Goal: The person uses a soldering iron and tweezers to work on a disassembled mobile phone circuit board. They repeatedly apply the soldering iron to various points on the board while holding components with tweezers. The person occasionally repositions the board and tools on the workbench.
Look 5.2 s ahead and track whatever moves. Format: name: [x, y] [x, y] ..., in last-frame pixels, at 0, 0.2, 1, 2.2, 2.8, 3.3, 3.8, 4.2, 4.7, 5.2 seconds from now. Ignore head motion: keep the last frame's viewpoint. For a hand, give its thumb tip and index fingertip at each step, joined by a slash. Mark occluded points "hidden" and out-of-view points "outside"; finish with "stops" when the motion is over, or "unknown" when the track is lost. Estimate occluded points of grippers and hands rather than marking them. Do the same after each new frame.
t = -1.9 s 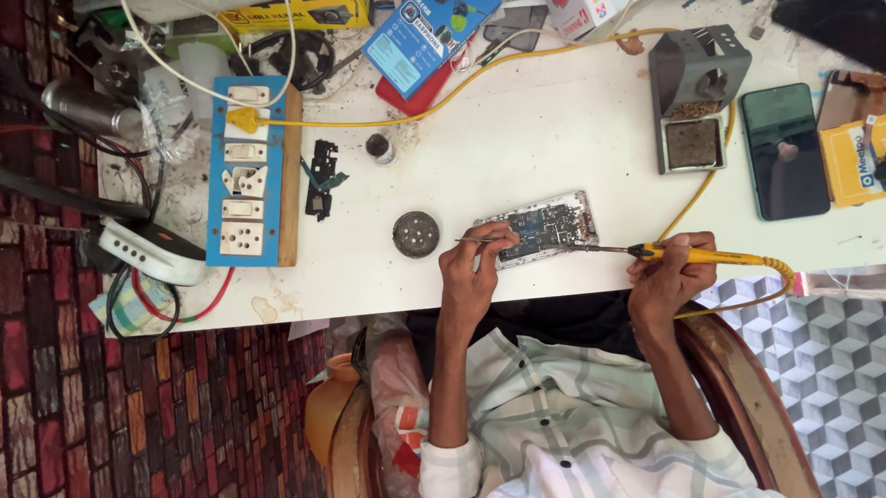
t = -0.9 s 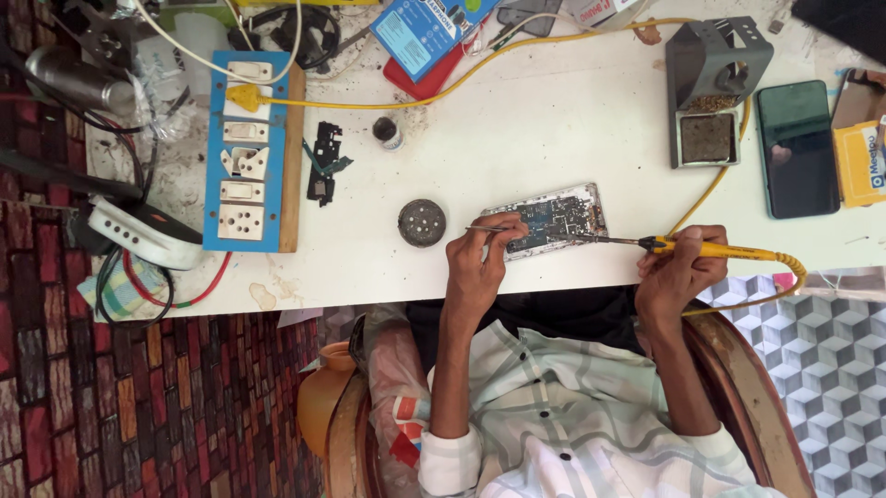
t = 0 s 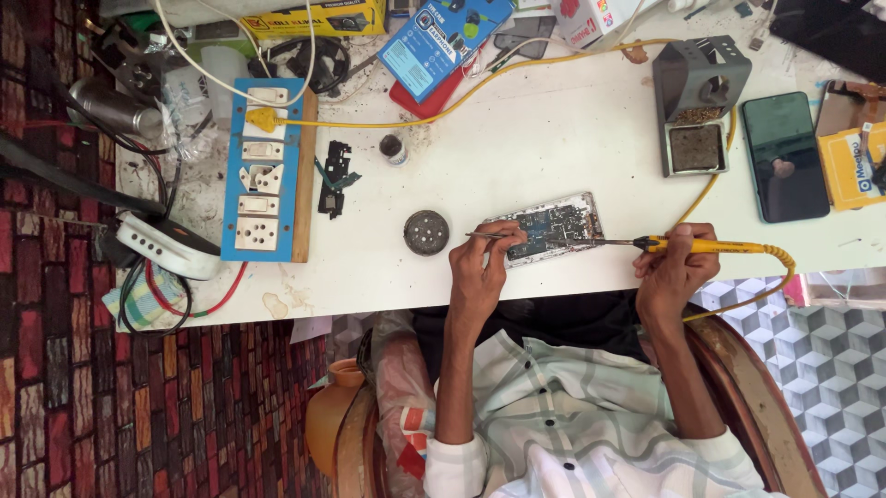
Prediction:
yellow soldering iron: [673, 245] [675, 246] [680, 247] [678, 248] [687, 243] [692, 236] [698, 229] [685, 233] [678, 232] [675, 234]
right hand: [686, 226]/[675, 237] [685, 227]/[674, 240] [692, 229]/[677, 240] [691, 229]/[675, 241] [705, 225]/[691, 240] [709, 212]/[695, 237] [717, 206]/[702, 227] [699, 214]/[691, 227] [689, 215]/[685, 228] [688, 216]/[685, 229]

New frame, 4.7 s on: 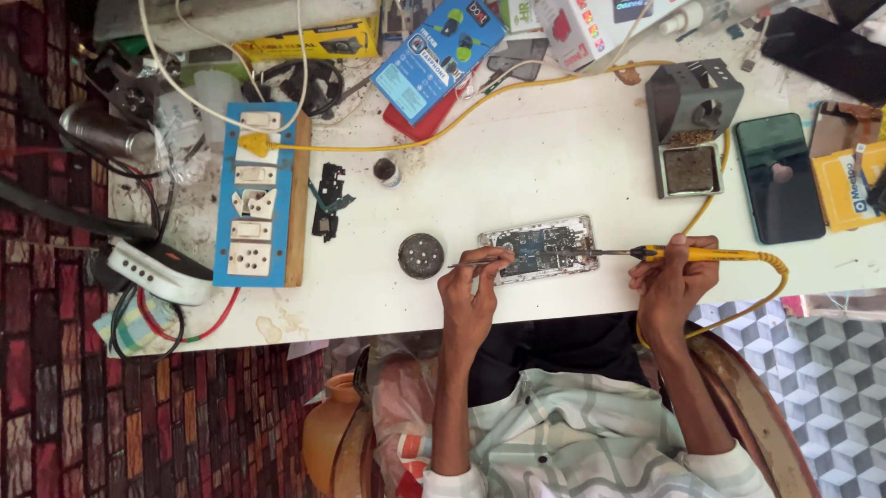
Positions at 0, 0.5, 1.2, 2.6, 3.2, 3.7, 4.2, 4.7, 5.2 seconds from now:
yellow soldering iron: [670, 253] [667, 255] [668, 258] [674, 267] [679, 269] [675, 275] stops
metal tweezers: [472, 264] [470, 263] [472, 263] [469, 263] [454, 252] [478, 262] [479, 263] [467, 251] [472, 251]
left hand: [494, 261]/[501, 255] [492, 260]/[496, 255] [494, 259]/[498, 253] [493, 260]/[497, 255] [478, 246]/[488, 244] [498, 256]/[501, 255] [501, 257]/[507, 250] [487, 247]/[493, 239] [492, 250]/[498, 239]
right hand: [680, 236]/[678, 249] [679, 237]/[677, 250] [680, 239]/[678, 253] [687, 250]/[691, 262] [698, 256]/[695, 267] [691, 257]/[692, 269] stops

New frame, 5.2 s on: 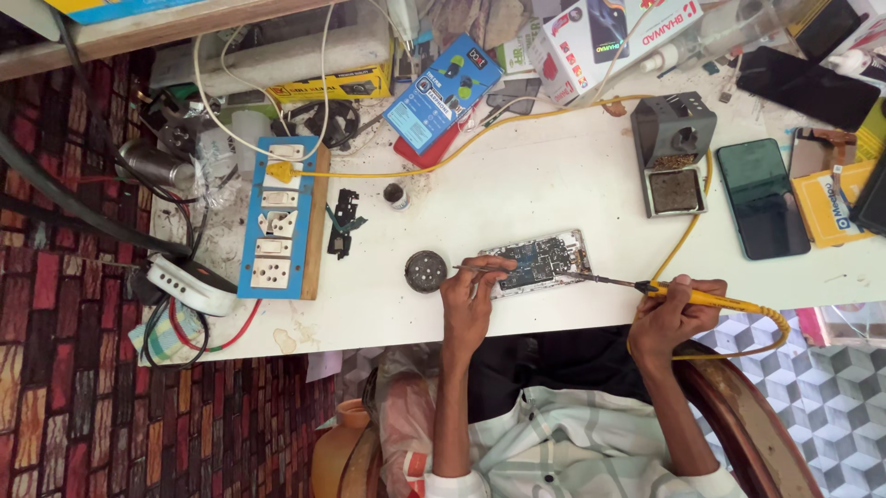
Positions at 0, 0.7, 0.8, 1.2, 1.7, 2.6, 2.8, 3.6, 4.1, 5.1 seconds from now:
yellow soldering iron: [669, 292] [669, 291] [670, 292] [670, 290] [668, 288] [663, 282] [660, 285] [648, 292] [645, 295] [644, 301]
left hand: [494, 267]/[499, 258] [497, 272]/[503, 274] [496, 273]/[504, 270] [496, 271]/[503, 265] [497, 272]/[500, 273] [496, 272]/[501, 271] [497, 273]/[501, 272] [494, 273]/[495, 276] [493, 274]/[496, 277] [491, 271]/[496, 270]
right hand: [682, 275]/[686, 290] [682, 274]/[686, 290] [683, 273]/[687, 290] [685, 273]/[685, 286] [684, 271]/[683, 285] [673, 269]/[677, 278] [672, 272]/[675, 280] [657, 280]/[665, 284] [652, 284]/[662, 285] [647, 294]/[659, 293]

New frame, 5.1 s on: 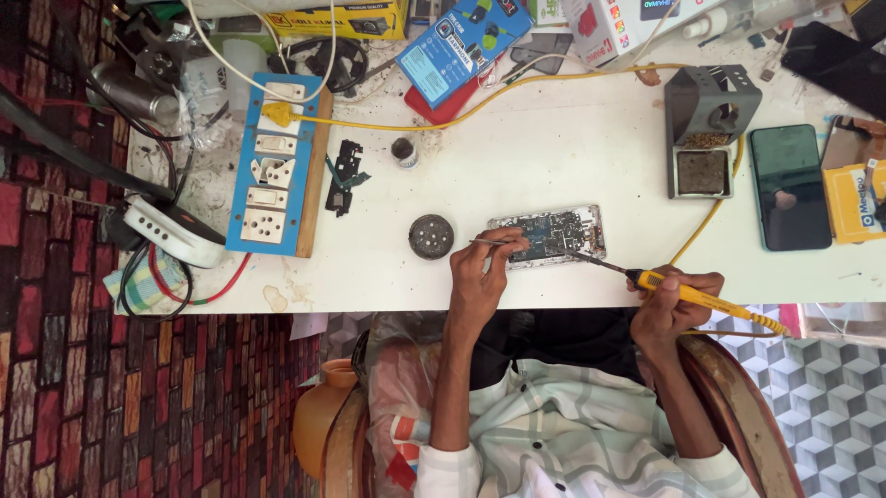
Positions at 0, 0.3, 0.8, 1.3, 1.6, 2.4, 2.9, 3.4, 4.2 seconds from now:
yellow soldering iron: [663, 285] [665, 288] [670, 289] [678, 273] [684, 272] [704, 266] [706, 272] [702, 276] [699, 268]
left hand: [508, 242]/[514, 241] [508, 243]/[513, 240] [507, 242]/[512, 244] [507, 242]/[512, 243] [511, 244]/[514, 246] [513, 246]/[517, 243] [511, 245]/[517, 241] [518, 244]/[522, 239] [392, 363]/[409, 363]
right hand: [669, 278]/[679, 278] [675, 281]/[686, 282] [683, 275]/[690, 280] [694, 256]/[690, 270] [703, 252]/[697, 268] [726, 245]/[712, 267] [727, 252]/[718, 273] [723, 255]/[715, 275] [718, 247]/[709, 263]

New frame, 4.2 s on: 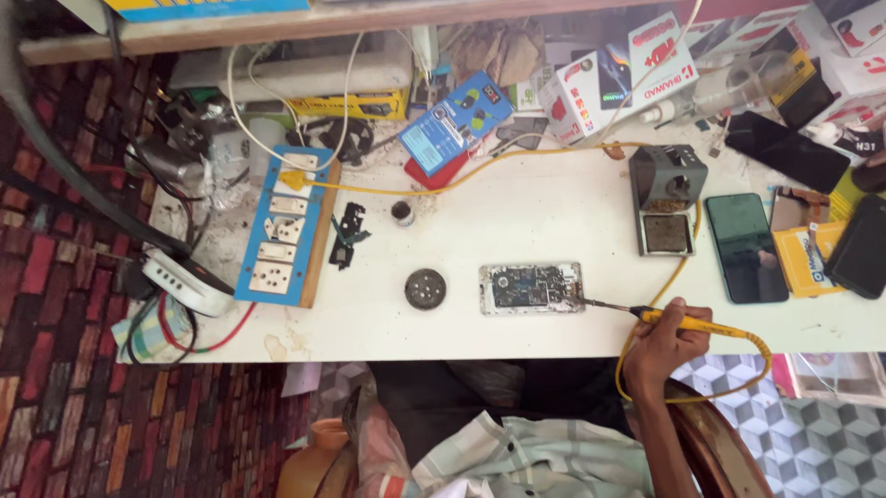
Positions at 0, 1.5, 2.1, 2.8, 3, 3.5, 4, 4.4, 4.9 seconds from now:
metal tweezers: hidden hidden hidden hidden hidden hidden [468, 296] [465, 260] [483, 270]
left hand: [379, 406]/[395, 406] [316, 401]/[330, 389] [324, 409]/[336, 393] [323, 404]/[333, 384] [321, 392]/[331, 370] [393, 393]/[402, 361] [471, 296]/[475, 270] [478, 253]/[502, 254] [495, 267]/[498, 240]

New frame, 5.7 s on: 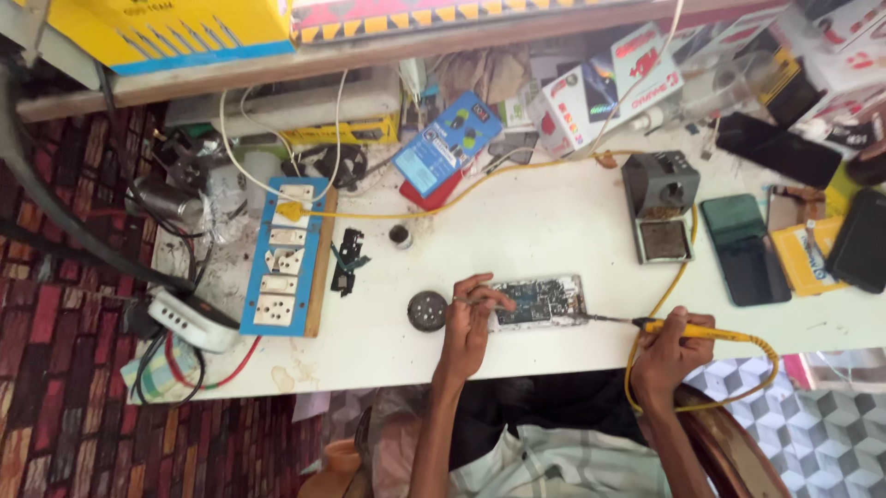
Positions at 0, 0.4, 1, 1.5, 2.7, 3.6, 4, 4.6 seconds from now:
metal tweezers: [475, 302] [473, 298] [479, 298] hidden [429, 315] [495, 306] [474, 311] [490, 308]
left hand: [490, 297]/[490, 274] [485, 291]/[491, 276] [478, 288]/[480, 274] [524, 321]/[507, 273] [514, 317]/[493, 271] [490, 292]/[458, 250] [470, 299]/[485, 293] [496, 306]/[502, 295]
right hand: [680, 307]/[673, 321] [679, 306]/[672, 319] [677, 309]/[671, 324] [671, 308]/[666, 319] [670, 306]/[666, 316] [664, 304]/[663, 312] stops

